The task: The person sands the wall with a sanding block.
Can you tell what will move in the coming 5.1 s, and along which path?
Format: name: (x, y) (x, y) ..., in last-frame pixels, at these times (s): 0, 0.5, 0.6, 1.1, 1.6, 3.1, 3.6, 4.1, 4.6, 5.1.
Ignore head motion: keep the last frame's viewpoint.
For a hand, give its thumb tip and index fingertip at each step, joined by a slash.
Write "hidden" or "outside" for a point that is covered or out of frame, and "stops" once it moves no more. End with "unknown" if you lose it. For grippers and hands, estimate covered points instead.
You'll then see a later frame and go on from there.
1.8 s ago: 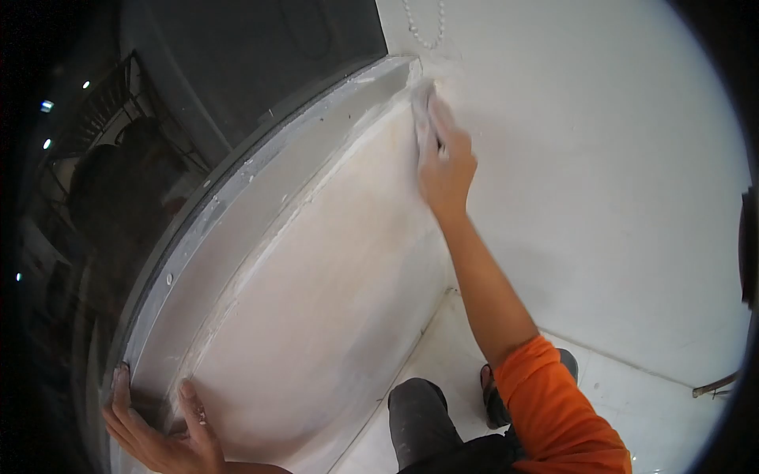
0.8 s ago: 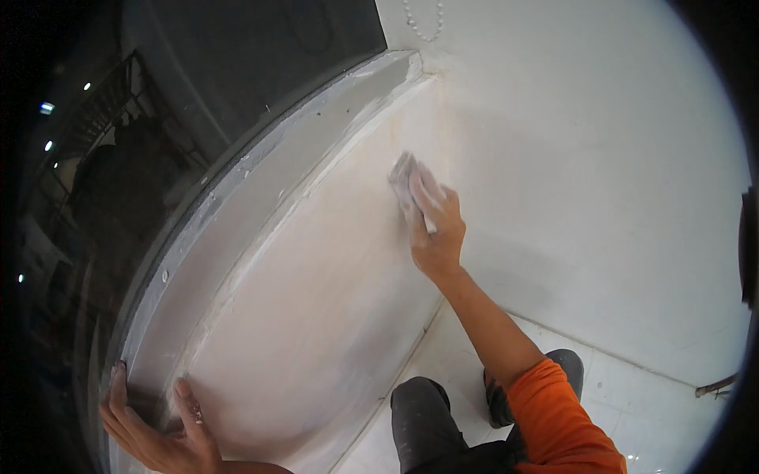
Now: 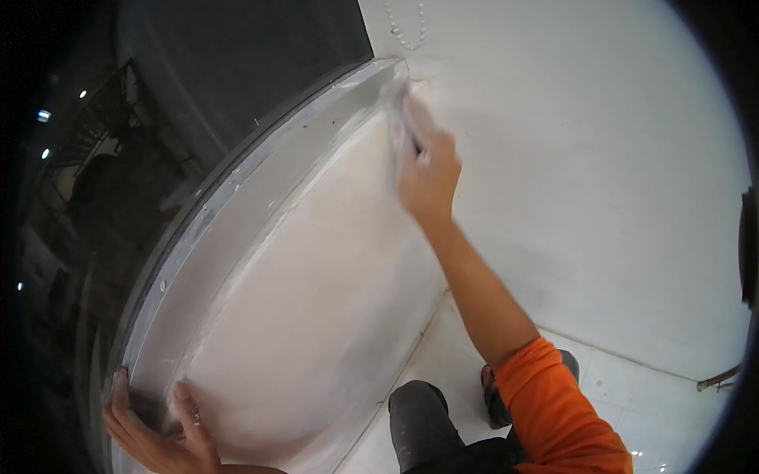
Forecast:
dusty gray sanding block: (404, 114) (417, 120) (427, 157) (444, 182) (425, 99) (455, 241) (461, 238) (469, 187) (473, 150) (483, 82)
left hand: (161, 382)/(115, 373) (161, 382)/(116, 372) (160, 383)/(116, 372) (160, 386)/(117, 375) (161, 384)/(118, 373) (158, 381)/(118, 368) (152, 370)/(126, 369) (169, 394)/(140, 382) (149, 373)/(125, 386) (152, 353)/(124, 362)
right hand: (396, 144)/(403, 109) (417, 142)/(424, 118) (425, 173)/(429, 152) (445, 192)/(449, 172) (424, 108)/(427, 83) (450, 244)/(463, 230) (474, 252)/(458, 228) (484, 189)/(456, 177) (497, 157)/(462, 148) (504, 96)/(461, 79)

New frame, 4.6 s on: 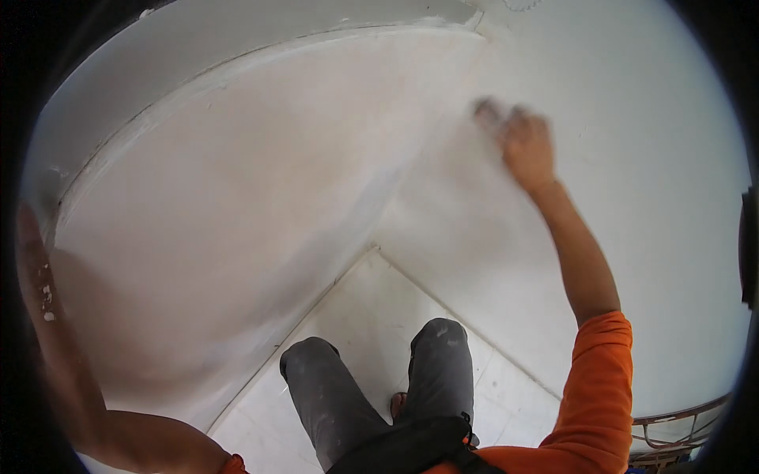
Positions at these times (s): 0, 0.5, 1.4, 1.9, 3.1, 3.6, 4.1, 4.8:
dusty gray sanding block: (493, 117) (544, 70) (602, 99) (648, 112) (464, 126) (502, 91) (505, 73) (573, 45)
right hand: (510, 135)/(485, 110) (552, 91)/(530, 56) (609, 132)/(593, 92) (640, 141)/(636, 99) (476, 148)/(457, 122) (509, 115)/(487, 79) (525, 96)/(499, 64) (569, 73)/(555, 33)

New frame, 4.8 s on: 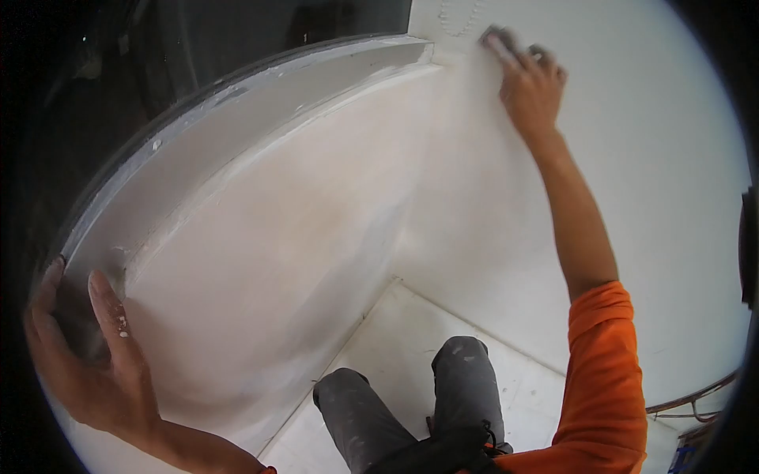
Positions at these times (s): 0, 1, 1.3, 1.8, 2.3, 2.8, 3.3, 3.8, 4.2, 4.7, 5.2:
dusty gray sanding block: (504, 50) (459, 90) (452, 88) (448, 88) (444, 88) (441, 100) (429, 145) (415, 203) (411, 225) (414, 227) (413, 241)
left hand: (81, 282)/(52, 265) (86, 277)/(56, 270) (85, 278)/(59, 268) (85, 279)/(59, 268) (84, 276)/(56, 263) (87, 276)/(53, 260) (83, 298)/(43, 293) (79, 272)/(43, 271) (81, 272)/(50, 271) (88, 269)/(51, 282) unknown
right hand: (510, 78)/(484, 45) (456, 94)/(464, 86) (450, 91)/(469, 72) (447, 91)/(458, 64) (445, 90)/(458, 64) (439, 101)/(450, 78) (430, 150)/(438, 128) (415, 207)/(423, 192) (409, 231)/(415, 218) (411, 235)/(416, 220) (410, 248)/(413, 235)

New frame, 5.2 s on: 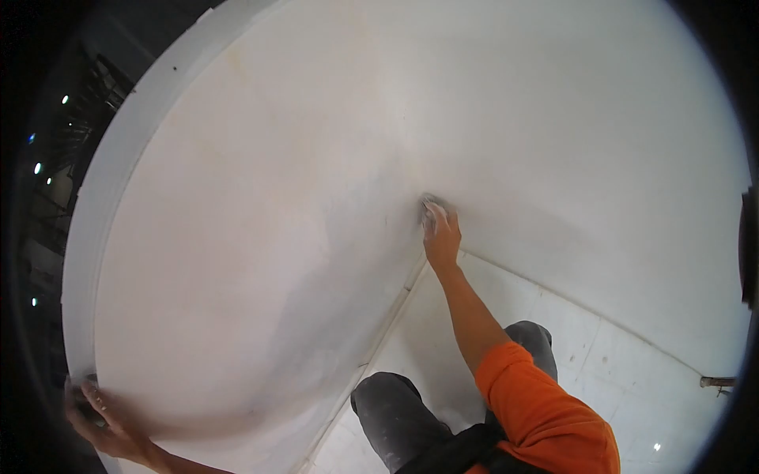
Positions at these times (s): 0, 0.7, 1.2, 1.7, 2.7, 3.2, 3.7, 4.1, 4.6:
dusty gray sanding block: (432, 210) (436, 252) (430, 239) (431, 240) (427, 233) (431, 237) (432, 241) (434, 231) (421, 205)
left hand: (79, 386)/(68, 381) (86, 382)/(72, 377) (71, 396)/(62, 390) (75, 400)/(66, 398) (73, 364)/(71, 377) (84, 377)/(76, 381) (75, 378)/(71, 387) (74, 387)/(72, 392) (79, 377)/(68, 375)
right hand: (430, 218)/(428, 202) (435, 245)/(435, 244) (431, 235)/(432, 236) (430, 242)/(429, 237) (429, 224)/(431, 224) (433, 229)/(432, 233) (433, 235)/(434, 235) (435, 225)/(437, 227) (422, 194)/(425, 198)

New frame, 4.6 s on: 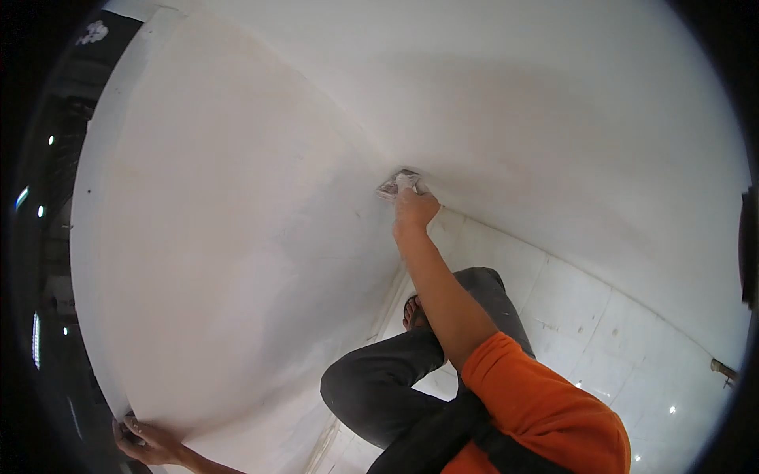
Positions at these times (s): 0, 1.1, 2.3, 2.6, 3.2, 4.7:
dusty gray sanding block: (401, 186) (318, 100) (433, 216) (429, 211) (414, 204) (323, 136)
right hand: (400, 176)/(406, 176) (317, 108)/(321, 76) (434, 214)/(435, 216) (428, 205)/(432, 208) (418, 199)/(419, 199) (320, 133)/(332, 118)

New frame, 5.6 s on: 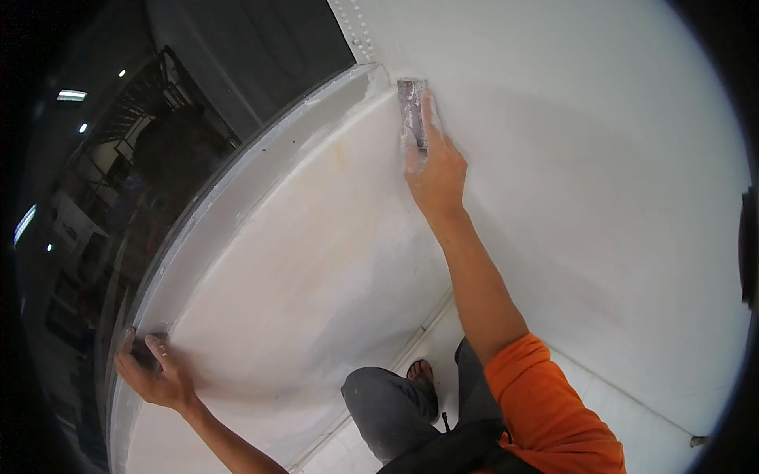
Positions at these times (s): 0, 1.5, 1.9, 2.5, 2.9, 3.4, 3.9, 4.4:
dusty gray sanding block: (413, 113) (438, 197) (429, 184) (416, 128) (419, 122) (438, 182) (454, 248) (430, 198)
right hand: (411, 135)/(430, 93) (442, 210)/(452, 184) (431, 207)/(444, 177) (417, 147)/(430, 112) (421, 141)/(433, 106) (437, 197)/(447, 170) (451, 260)/(460, 238) (427, 215)/(439, 203)

